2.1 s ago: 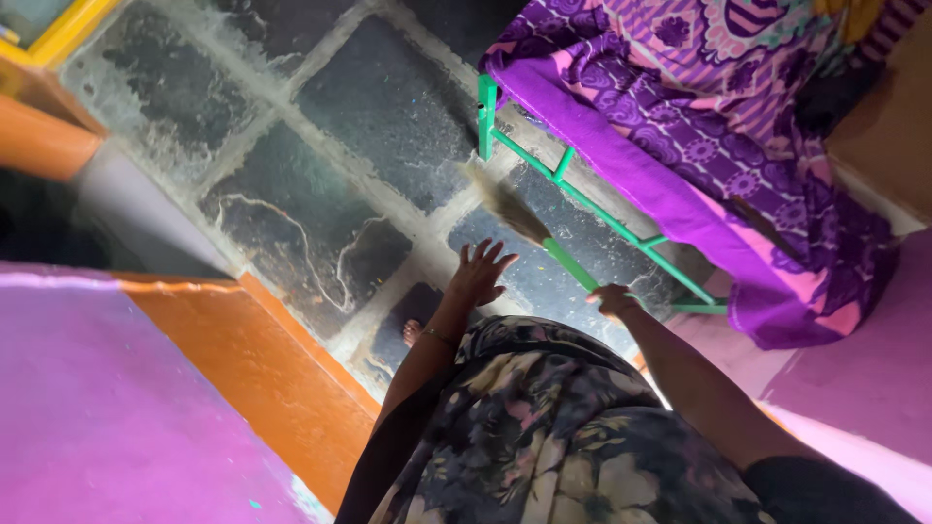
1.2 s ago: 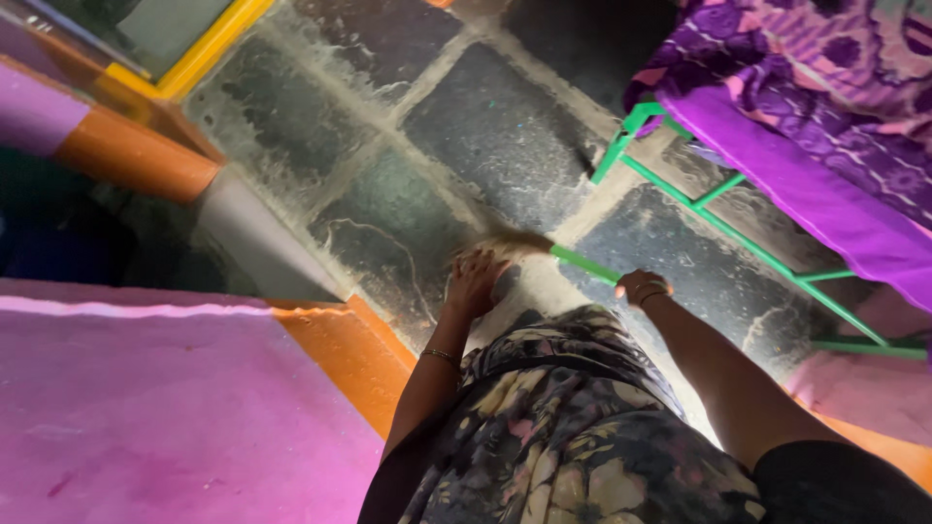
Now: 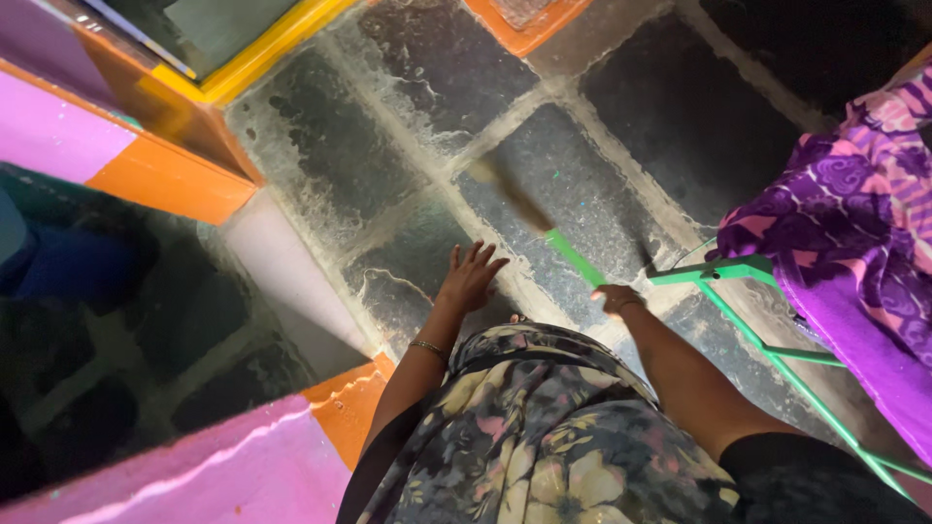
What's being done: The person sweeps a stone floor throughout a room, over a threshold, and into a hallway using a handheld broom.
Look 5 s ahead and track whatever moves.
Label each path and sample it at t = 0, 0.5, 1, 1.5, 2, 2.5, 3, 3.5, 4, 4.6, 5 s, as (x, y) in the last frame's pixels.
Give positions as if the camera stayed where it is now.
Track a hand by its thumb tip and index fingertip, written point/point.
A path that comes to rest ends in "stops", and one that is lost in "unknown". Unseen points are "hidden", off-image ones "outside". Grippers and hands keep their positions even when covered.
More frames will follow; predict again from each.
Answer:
grass broom with green handle: (552, 236) (594, 172) (415, 194) (524, 115) (451, 33) (482, 8) outside outside outside outside outside
left hand: (490, 293)/(505, 260) (493, 246)/(514, 208) (406, 186)/(423, 154) (387, 144)/(407, 111) (410, 70)/(432, 38) (440, 23)/outside (477, 0)/outside outside outside outside outside
right hand: (609, 308)/(586, 293) (586, 273)/(577, 250) (470, 210)/(481, 210) (519, 183)/(515, 169) (492, 106)/(479, 101) (531, 62)/(515, 60) (569, 26)/(578, 18) outside outside outside outside

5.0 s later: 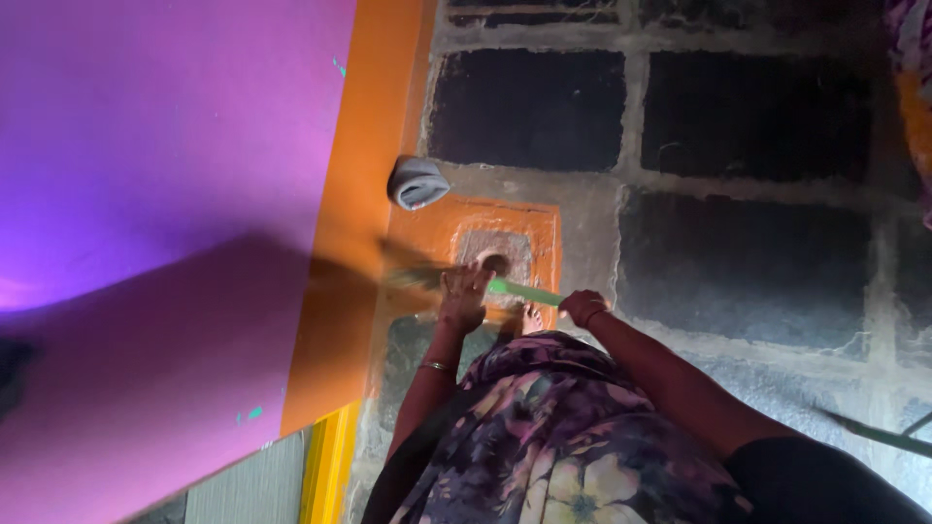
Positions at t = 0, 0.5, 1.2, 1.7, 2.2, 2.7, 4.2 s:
grass broom with green handle: (497, 285) (647, 179) (580, 187) (568, 70) (470, 86) (612, 51) (764, 39)
left hand: (481, 306)/(490, 270) (505, 241)/(518, 207) (529, 189)/(552, 161) (471, 118)/(494, 89) (441, 78)/(462, 51) (464, 35)/(487, 13) outside
right hand: (563, 316)/(557, 312) (625, 241)/(628, 229) (620, 266)/(603, 246) (547, 164)/(567, 151) (498, 125)/(491, 127) (555, 95)/(568, 88) (665, 48)/(679, 52)

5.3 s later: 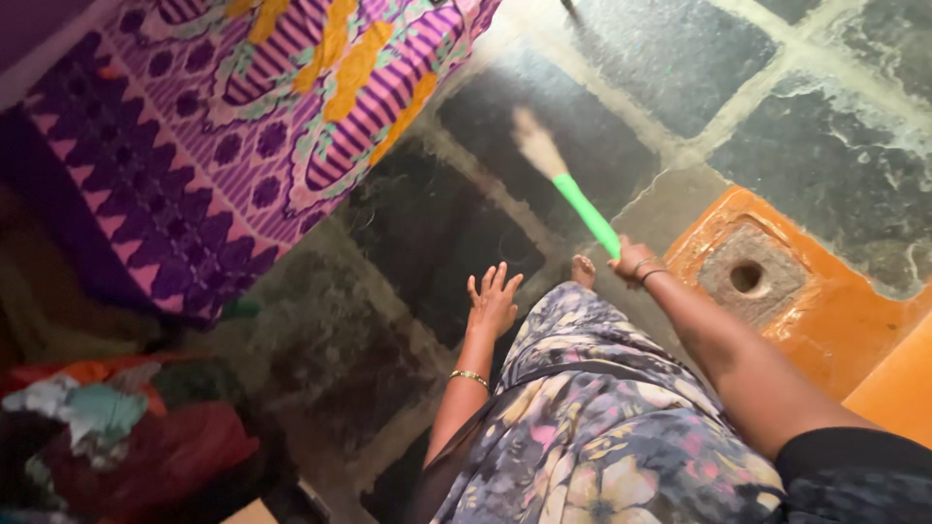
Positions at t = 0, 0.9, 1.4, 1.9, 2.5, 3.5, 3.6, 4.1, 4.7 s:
grass broom with green handle: (562, 180) (614, 126) (731, 46) (664, 119) outside outside outside outside outside
left hand: (513, 309)/(519, 275) (570, 153)/(585, 124) (596, 63)/(622, 45) (585, 43)/(614, 33) (585, 23)/(614, 13) outside outside outside outside
right hand: (610, 262)/(619, 239) (694, 161)/(663, 161) (716, 136)/(717, 119) (622, 96)/(626, 107) (636, 36)/(648, 27) outside outside outside outside

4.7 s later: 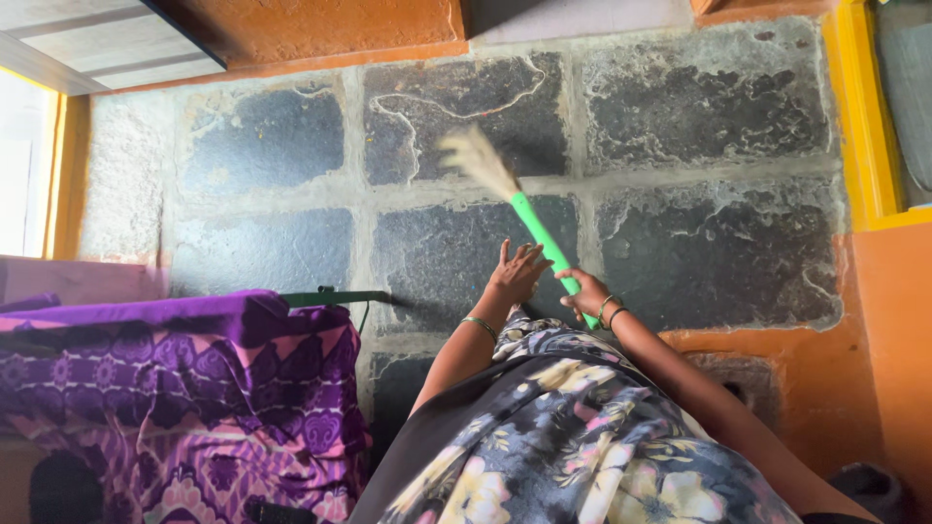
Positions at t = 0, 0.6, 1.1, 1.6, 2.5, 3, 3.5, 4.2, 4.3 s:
grass broom with green handle: (518, 199) (619, 202) (463, 138) (574, 55) (421, 62) (517, 60) (479, 69) (339, 154) (342, 137)
left hand: (531, 284)/(552, 259) (496, 225)/(512, 200) (475, 208)/(484, 178) (466, 160)/(471, 130) (468, 135)/(456, 99) (464, 150)/(454, 112) (437, 179)/(414, 146) (370, 209)/(344, 179) (366, 210)/(341, 182)
right hand: (562, 305)/(554, 283) (585, 228)/(581, 219) (527, 216)/(517, 190) (550, 104)/(556, 105) (514, 97)/(497, 74) (540, 95)/(543, 93) (502, 107)/(504, 106) (425, 157)/(403, 147) (424, 151)/(403, 134)

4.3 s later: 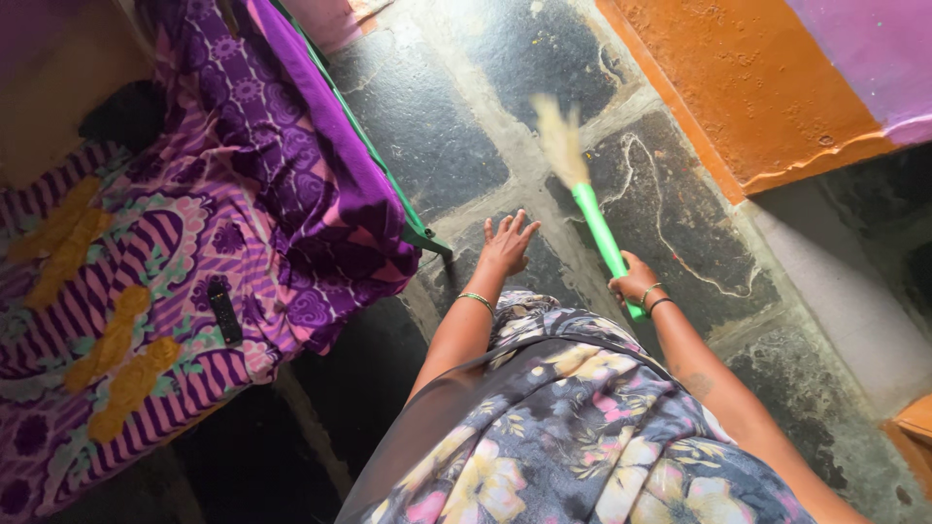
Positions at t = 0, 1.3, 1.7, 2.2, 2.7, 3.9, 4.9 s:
grass broom with green handle: (582, 192) (484, 157) (505, 190) (482, 132) (471, 182) (522, 128) (445, 127)
left hand: (523, 262)/(537, 222) (519, 202)/(512, 163) (533, 204)/(522, 168) (535, 199)/(522, 161) (531, 187)/(519, 149) (540, 175)/(536, 137) (496, 106)/(489, 69)
right hand: (611, 286)/(618, 250) (593, 179)/(555, 162) (587, 170)/(551, 174) (566, 120)/(539, 124) (556, 167)/(528, 169) (600, 97)/(594, 97) (522, 94)/(504, 101)

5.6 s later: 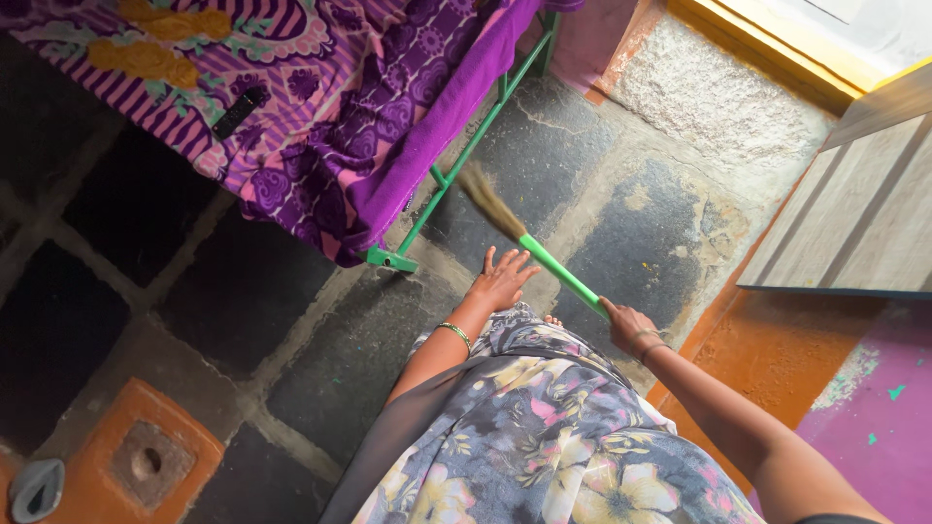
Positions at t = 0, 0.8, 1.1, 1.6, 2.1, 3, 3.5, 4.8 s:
grass broom with green handle: (527, 240) (556, 194) (589, 202) (568, 255) (530, 244) (473, 486) (431, 420) (323, 471)
left hand: (517, 294)/(537, 266) (526, 306)/(539, 275) (542, 297)/(555, 266) (546, 315)/(554, 282) (525, 350)/(528, 314) (487, 514)/(475, 484) (483, 523)/(466, 496) outside
right hand: (617, 324)/(600, 299) (641, 222)/(624, 213) (699, 281)/(677, 258) (608, 322)/(609, 313) (574, 324)/(574, 296) (567, 455)/(551, 463) (520, 442)/(503, 438) (409, 487)/(396, 486)

